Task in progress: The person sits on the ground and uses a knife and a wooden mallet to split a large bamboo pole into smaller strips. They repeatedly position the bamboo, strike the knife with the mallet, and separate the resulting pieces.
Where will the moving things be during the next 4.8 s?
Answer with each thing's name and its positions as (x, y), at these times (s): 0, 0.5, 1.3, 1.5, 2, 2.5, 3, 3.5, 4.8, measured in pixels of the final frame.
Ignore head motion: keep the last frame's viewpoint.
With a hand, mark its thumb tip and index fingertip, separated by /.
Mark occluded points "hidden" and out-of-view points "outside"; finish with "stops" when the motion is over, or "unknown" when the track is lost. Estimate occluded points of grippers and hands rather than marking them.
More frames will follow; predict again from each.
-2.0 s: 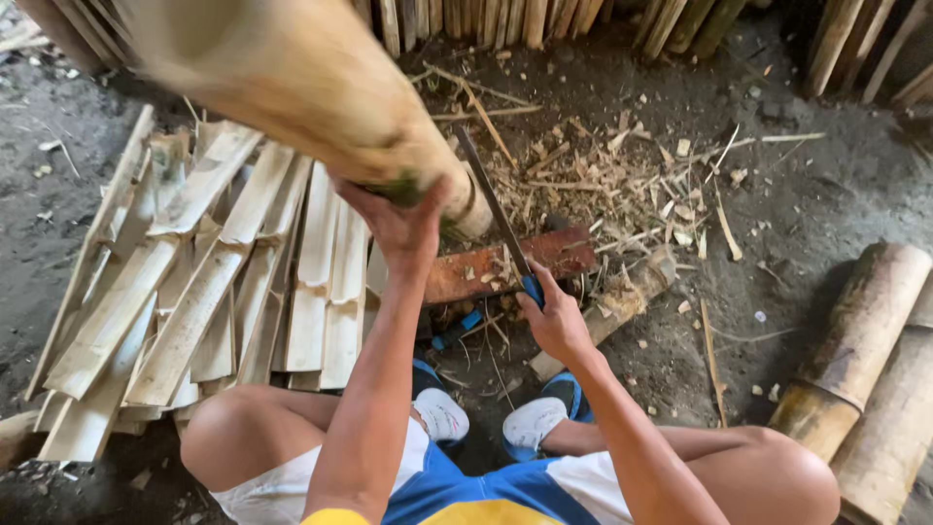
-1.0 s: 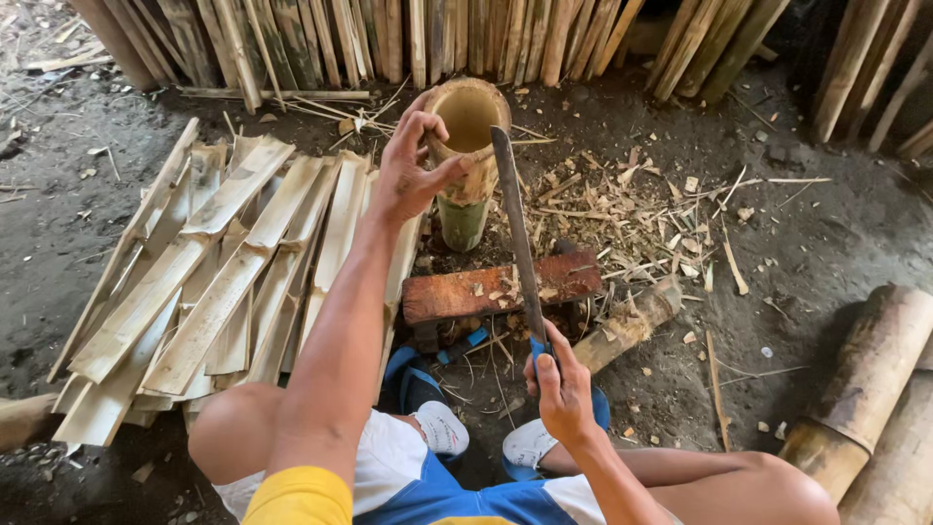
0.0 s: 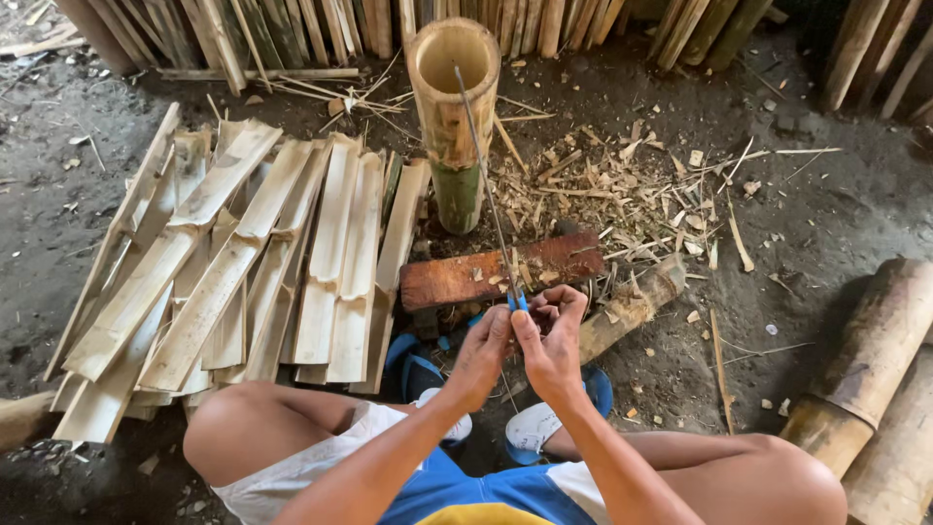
long knife with blue handle: (494, 219) (481, 204) (493, 211) (489, 204) (434, 181) (440, 220) (434, 229) (441, 218) (454, 242)
worn wooden club mallet: (630, 309) (622, 318) (714, 40) outside outside (428, 114) (403, 121) (557, 25) (604, 15)
left hand: (504, 310)/(525, 316) (498, 309)/(519, 313) (504, 298)/(524, 308) (503, 296)/(527, 307) (442, 278)/(429, 259) (441, 282)/(430, 263) (432, 281)/(423, 263) (431, 283)/(421, 264) (442, 300)/(427, 278)
right hand: (519, 315)/(547, 299) (580, 317)/(615, 331) (646, 197)/(739, 134) (596, 137)/(708, 4) (599, 131)/outside (521, 218)/(558, 102) (512, 219)/(524, 114) (586, 132)/(585, 87) (541, 195)/(574, 107)

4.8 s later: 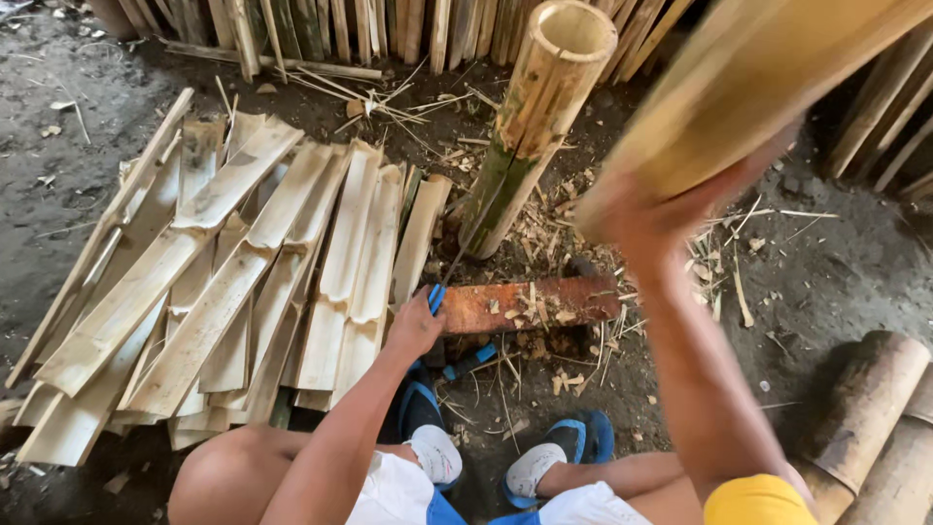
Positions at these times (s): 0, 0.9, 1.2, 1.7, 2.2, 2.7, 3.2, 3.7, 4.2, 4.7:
long knife with blue handle: (461, 254) (447, 279) (454, 261) (431, 285) (442, 281) (447, 280) (484, 283) (481, 297) (489, 286) (438, 302)
worn wooden club mallet: (744, 88) (487, 236) (543, 134) (488, 260) (559, 309) (568, 375) stops
green and tan bamboo section: (529, 139) (529, 139) (529, 139) (529, 139) (529, 139) (529, 139) (562, 241) (546, 268) (531, 240) (595, 211)
left hand: (443, 313)/(428, 288) (437, 308)/(432, 291) (424, 308)/(419, 303) (414, 318)/(411, 315) (415, 320)/(412, 317) (421, 327)/(409, 320) (476, 274)/(484, 288) (473, 286)/(488, 296) (482, 266)/(496, 270) (431, 339)/(423, 346)
right hand: (573, 228)/(622, 144) (506, 294)/(532, 265) (545, 258)/(580, 229) (508, 339)/(535, 307) (527, 375)/(563, 361) (606, 167)/(674, 124) (571, 259)/(579, 257) (537, 319)/(553, 304) (530, 277)/(541, 270) (693, 177)/(694, 175)

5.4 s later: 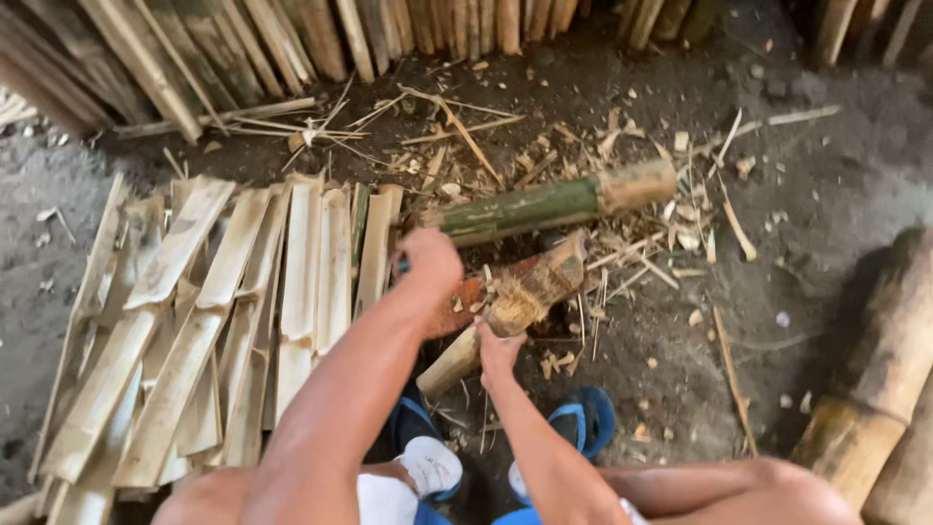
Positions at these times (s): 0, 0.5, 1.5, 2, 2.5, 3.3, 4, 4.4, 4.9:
long knife with blue handle: (407, 262) (363, 231) (390, 217) (500, 237) (545, 229) (434, 159) (318, 225) (321, 221) (352, 211)
worn wooden club mallet: (510, 309) (533, 258) (486, 290) (546, 328) stops
green and tan bamboo section: (554, 204) (554, 204) (554, 204) (554, 204) (528, 203) (557, 128) (411, 195) (400, 188) (394, 196)
left hand: (439, 257)/(432, 249) (382, 242)/(384, 231) (359, 230)/(349, 227) (502, 289)/(491, 301) (528, 278)/(514, 277) (458, 251)/(450, 247) (368, 308)/(368, 305) (364, 318)/(361, 302) (385, 335)/(372, 304)
right hand: (483, 319)/(514, 319) (493, 276)/(541, 255) (481, 320)/(514, 282) (604, 300)/(629, 293) (618, 209)/(655, 189) (588, 137)/(611, 135) (423, 129)/(437, 99) (412, 118)/(404, 88) (373, 124)/(394, 103)

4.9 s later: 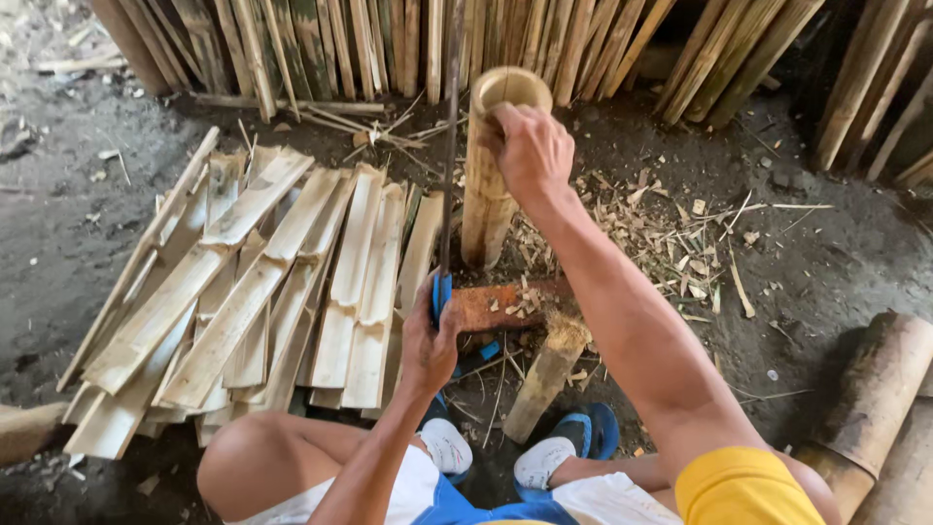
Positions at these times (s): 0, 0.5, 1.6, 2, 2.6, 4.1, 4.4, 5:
long knife with blue handle: (448, 190) (428, 212) (505, 221) (507, 222) (500, 225) (462, 268) (467, 254) (471, 295)
worn wooden club mallet: (554, 362) (554, 362) (554, 362) (554, 362) (572, 345) (469, 191) (580, 85) (543, 297)
green and tan bamboo section: (491, 182) (479, 174) (479, 166) (483, 158) stops
left hand: (452, 301)/(439, 276) (452, 310)/(444, 283) (505, 330)/(488, 300) (504, 330)/(487, 300) (500, 333)/(482, 303) (464, 303)/(448, 286) (470, 307)/(448, 289) (475, 334)/(459, 327)
right hand: (482, 126)/(500, 115) (494, 118)/(486, 103) (540, 112)/(525, 80) (554, 121)/(553, 79) (539, 360)/(561, 363) (520, 266)/(537, 185) (574, 163)/(644, 79) (531, 365)/(567, 336)

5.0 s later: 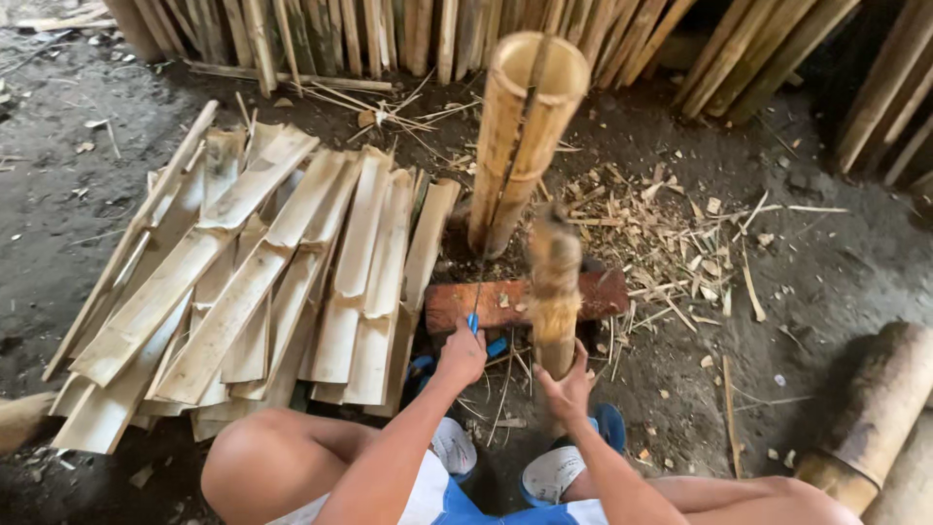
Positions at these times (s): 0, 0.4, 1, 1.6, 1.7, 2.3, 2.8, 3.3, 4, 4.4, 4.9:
long knife with blue handle: (478, 292) (486, 304) (553, 399) (553, 399) (553, 399) (553, 399) (553, 399) (553, 399) (510, 291) (522, 325) (624, 408)
worn wooden club mallet: (554, 299) (554, 324) stops
green and tan bamboo section: (518, 149) (518, 149) (608, 267) (618, 291) (618, 284) (523, 267) (598, 239) (567, 202) (570, 182) (551, 206) (548, 226)
pale split bamboo half: hidden hidden hidden (616, 244) (612, 234) (662, 204) (646, 258) (649, 243) stops
left hand: (480, 331)/(463, 323) (493, 354)/(474, 339) (628, 299)/(629, 275) (597, 336)/(603, 328) (573, 343)/(577, 334) (506, 294)/(515, 261) (580, 249)/(585, 217) (494, 326)/(488, 323) (491, 352)/(478, 350) (501, 370)/(495, 383) (500, 360)/(511, 354)
right hand: (536, 366)/(575, 337) (645, 215)/(659, 182) (639, 249)/(645, 222) (642, 253)/(643, 235) (665, 253)/(666, 234) (722, 270)/(732, 265) (659, 315)/(685, 308) (555, 228)/(575, 208) (572, 209)/(587, 195) (546, 198)/(545, 177) (587, 164)/(565, 130)

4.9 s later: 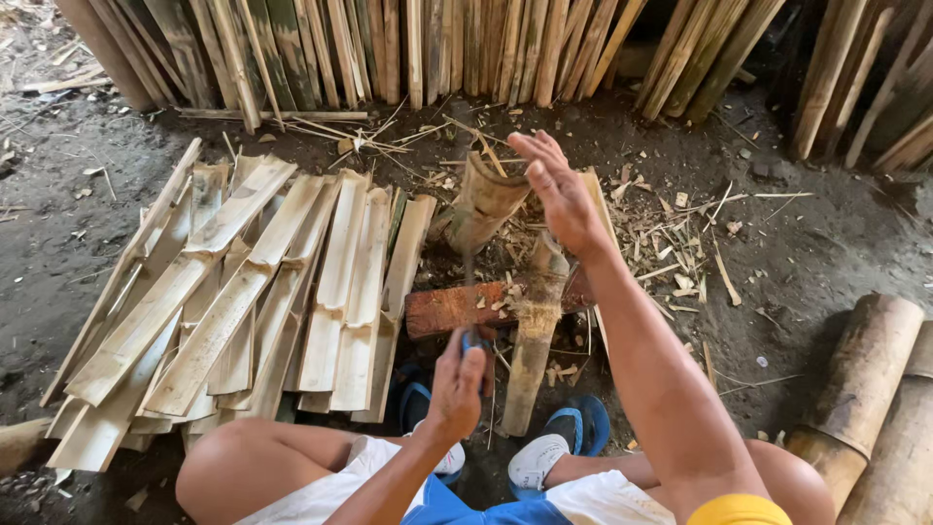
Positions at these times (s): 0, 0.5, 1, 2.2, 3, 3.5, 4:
long knife with blue handle: (469, 277) (536, 268) (557, 257) (516, 231) (509, 231) (466, 245) (441, 257)
worn wooden club mallet: (535, 328) (535, 328) (535, 328) (587, 239) (557, 119) (487, 155) (663, 42)
green and tan bamboo section: (481, 204) (497, 201) (512, 198) (491, 167) stops
left hand: (474, 348)/(487, 345) (513, 364)/(525, 362) (517, 364)/(529, 362) (517, 320)/(532, 321) (479, 309)/(480, 330) (467, 287)/(458, 288) (466, 295)/(458, 291)
right hand: (533, 163)/(514, 137) (533, 155)/(519, 128) (531, 154)/(517, 126) (561, 315)/(594, 295) (578, 250)/(630, 164) (557, 216)/(560, 197) (585, 165)/(637, 93)

